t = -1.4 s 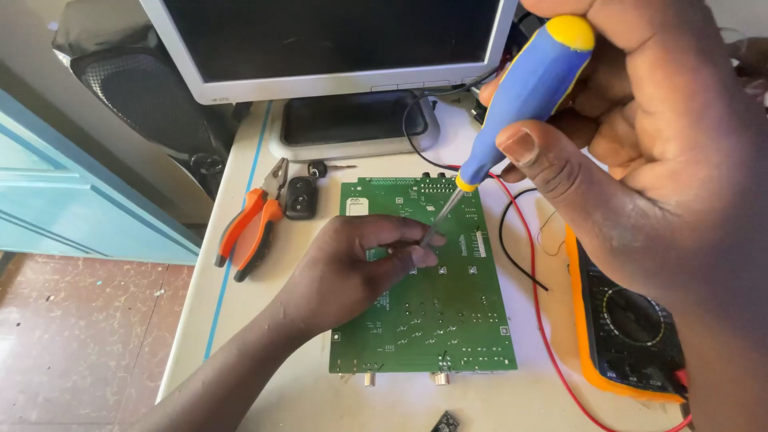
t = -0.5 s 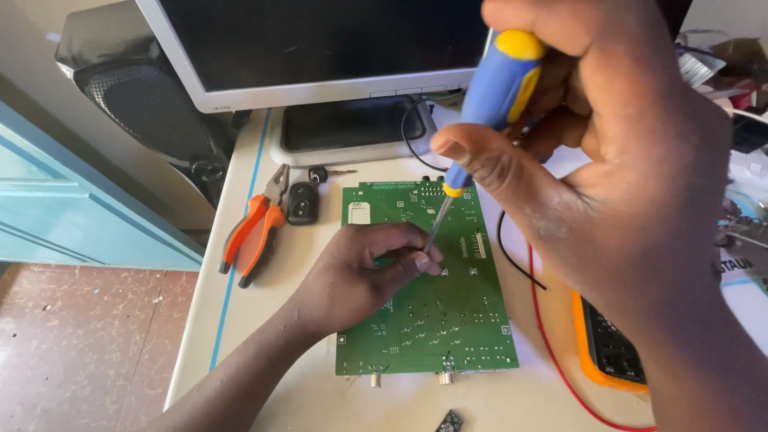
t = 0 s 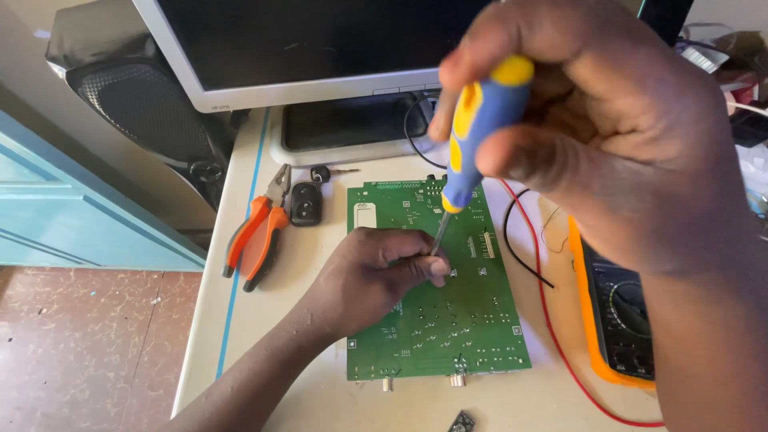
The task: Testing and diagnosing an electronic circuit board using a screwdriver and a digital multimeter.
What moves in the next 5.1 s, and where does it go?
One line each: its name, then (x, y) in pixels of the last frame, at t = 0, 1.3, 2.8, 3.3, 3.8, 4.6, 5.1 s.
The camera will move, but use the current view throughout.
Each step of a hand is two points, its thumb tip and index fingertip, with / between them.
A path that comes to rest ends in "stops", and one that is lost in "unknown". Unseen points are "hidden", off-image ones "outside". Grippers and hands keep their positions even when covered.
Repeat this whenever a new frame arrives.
blue and yellow screwdriver: (469, 158) (522, 158) hidden (427, 280) (460, 207) (479, 166) (460, 204)
green circuit board: (434, 280) (439, 282) (436, 267) (433, 250) (436, 251) (432, 265) (433, 261)
left hand: (446, 262)/(439, 284) (448, 266)/(451, 272) (426, 273)/(427, 270) (438, 258)/(422, 272) (443, 265)/(445, 265) (428, 267)/(418, 282) (436, 270)/(436, 260)
right hand: (488, 153)/(456, 87) (615, 100)/(510, 48) unknown

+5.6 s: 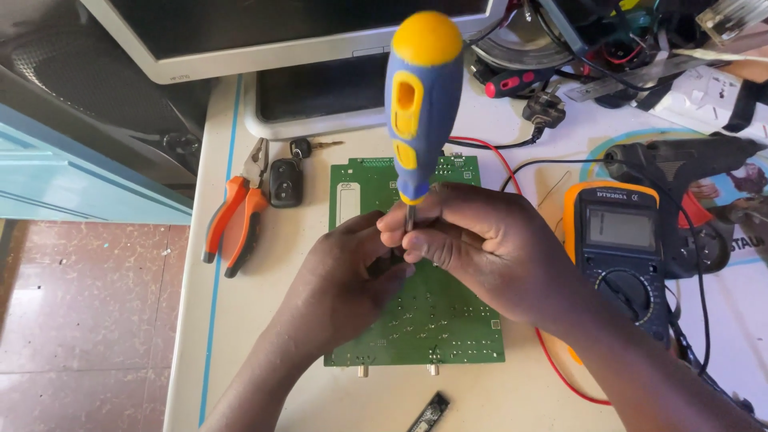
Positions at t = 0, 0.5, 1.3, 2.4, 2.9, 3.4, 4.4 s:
blue and yellow screwdriver: (415, 158) (479, 173) (514, 127) (491, 178) (510, 203) (496, 200) (532, 225)
left hand: (402, 269)/(407, 255) (379, 274)/(403, 257) (392, 269)/(404, 266) (413, 248)/(431, 229) (464, 271)/(464, 270) (465, 265)/(438, 272) (451, 270)/(451, 263)
right hand: (407, 241)/(390, 231) (411, 255)/(410, 235) (464, 211)/(450, 199) (457, 224)/(467, 184) (499, 243)/(478, 225) (489, 243)/(460, 196) (460, 269)/(460, 244)

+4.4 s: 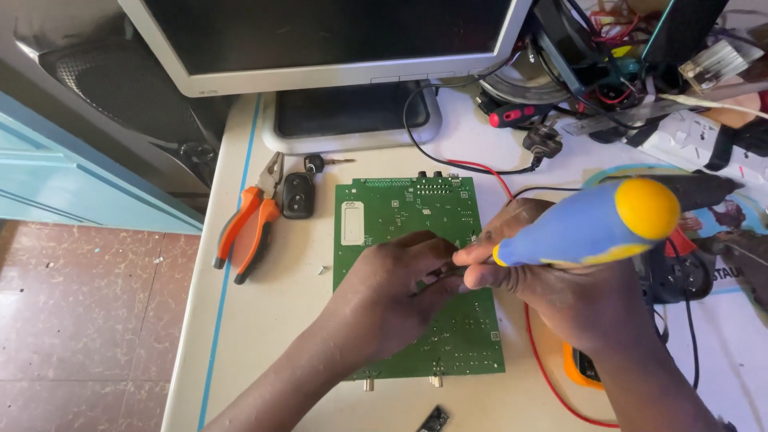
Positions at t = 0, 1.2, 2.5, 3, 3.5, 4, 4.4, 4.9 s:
blue and yellow screwdriver: (540, 242) (513, 192) (542, 199) (584, 217) (579, 210) (555, 213) (569, 202) (554, 196)
left hand: (459, 283)/(459, 276) (430, 280)/(437, 282) (486, 272)/(498, 253) (504, 277)/(493, 283) (503, 276)/(482, 288) (506, 284)/(482, 283) (480, 268)/(492, 274) (488, 269)/(467, 281)
right hand: (471, 280)/(472, 257) (479, 260)/(459, 246) (494, 251)/(485, 229) (613, 244)/(605, 159) (584, 238)/(630, 147) (581, 246)/(558, 189) (501, 244)/(507, 231) (486, 256)/(493, 238)

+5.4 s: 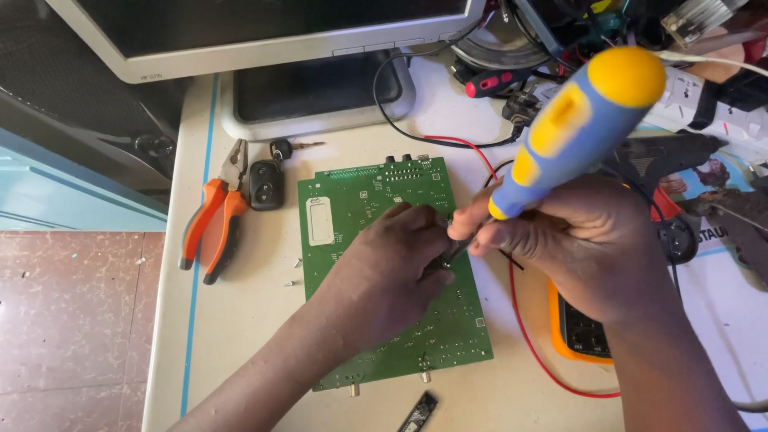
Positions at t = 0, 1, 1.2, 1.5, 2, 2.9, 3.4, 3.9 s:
blue and yellow screwdriver: (530, 175) (482, 175) (471, 192) (472, 183) stops
green circuit board: (392, 270) (393, 274) (393, 274) (402, 268) (431, 242) (392, 306) (403, 338) (422, 324)
left hand: (448, 279)/(447, 256) (278, 276)/(259, 295) (289, 304)/(290, 282) (301, 287)/(329, 269) (395, 306)/(403, 227) (280, 281)/(276, 252) (322, 315)/(277, 335) (300, 286)/(315, 271)
right hand: (494, 239)/(485, 236) (495, 225)/(496, 234) (479, 233)/(500, 243) (451, 243)/(476, 257) (456, 224)/(428, 232) (444, 268)/(416, 227) (464, 267)/(428, 259) (463, 263)/(441, 239)

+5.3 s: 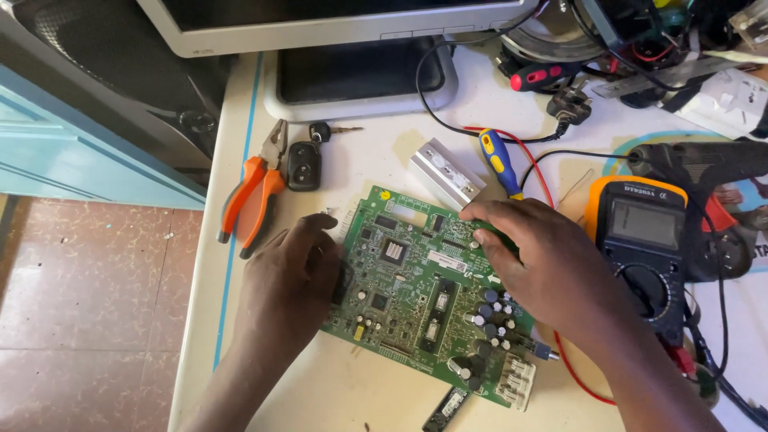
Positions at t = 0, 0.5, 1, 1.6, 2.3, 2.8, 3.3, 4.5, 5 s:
red multimeter lead: (559, 346) (559, 346) (559, 346) (559, 346) (566, 336) (558, 296) (608, 264) (480, 301) (488, 329)
black multimeter lead: (534, 162) (534, 162) (534, 162) (534, 162) (539, 162) (537, 142) (633, 138) (489, 264) (528, 307)
left hand: (335, 252)/(332, 230) (350, 228)/(339, 213) (340, 201)/(337, 217) (489, 380)/(494, 334) (466, 398)/(495, 344) (468, 398)/(496, 340) (478, 404)/(498, 344) (399, 286)/(417, 267) (438, 279)/(446, 278)
right hand: (481, 237)/(464, 218) (468, 259)/(460, 223) (465, 249)/(460, 226) (680, 240)/(656, 227) (571, 249)/(565, 253) (544, 179)/(568, 184) (650, 171)/(653, 181) (528, 251)/(511, 262) (502, 265)/(486, 234)

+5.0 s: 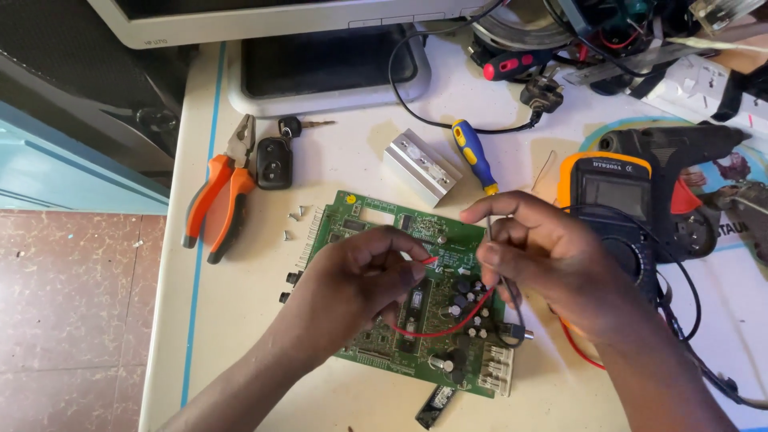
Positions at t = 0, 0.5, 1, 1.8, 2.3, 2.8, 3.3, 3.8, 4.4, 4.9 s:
red multimeter lead: (470, 317) (458, 313) (461, 310) (490, 302) (469, 306) (467, 310) (470, 310) (473, 302) (472, 300) (466, 303)
black multimeter lead: (510, 294) (512, 335) (514, 333) (557, 264) (535, 286) (548, 286) (550, 286) (557, 285) (552, 289) (544, 301)
left hand: (418, 270)/(427, 269) (428, 258)/(433, 260) (427, 258)/(435, 254) (434, 270)/(447, 269) (410, 276)/(423, 276) (413, 282)/(418, 279) (410, 288)/(419, 280) (416, 274)/(426, 272) stops
right hand: (482, 252)/(465, 222) (450, 260)/(444, 243) (451, 260)/(448, 249) (504, 228)/(490, 213) (461, 264)/(471, 256) (461, 265)/(474, 265) (463, 264)/(469, 268) (466, 263)/(471, 263) (463, 265)/(471, 264) (464, 273)/(475, 272)

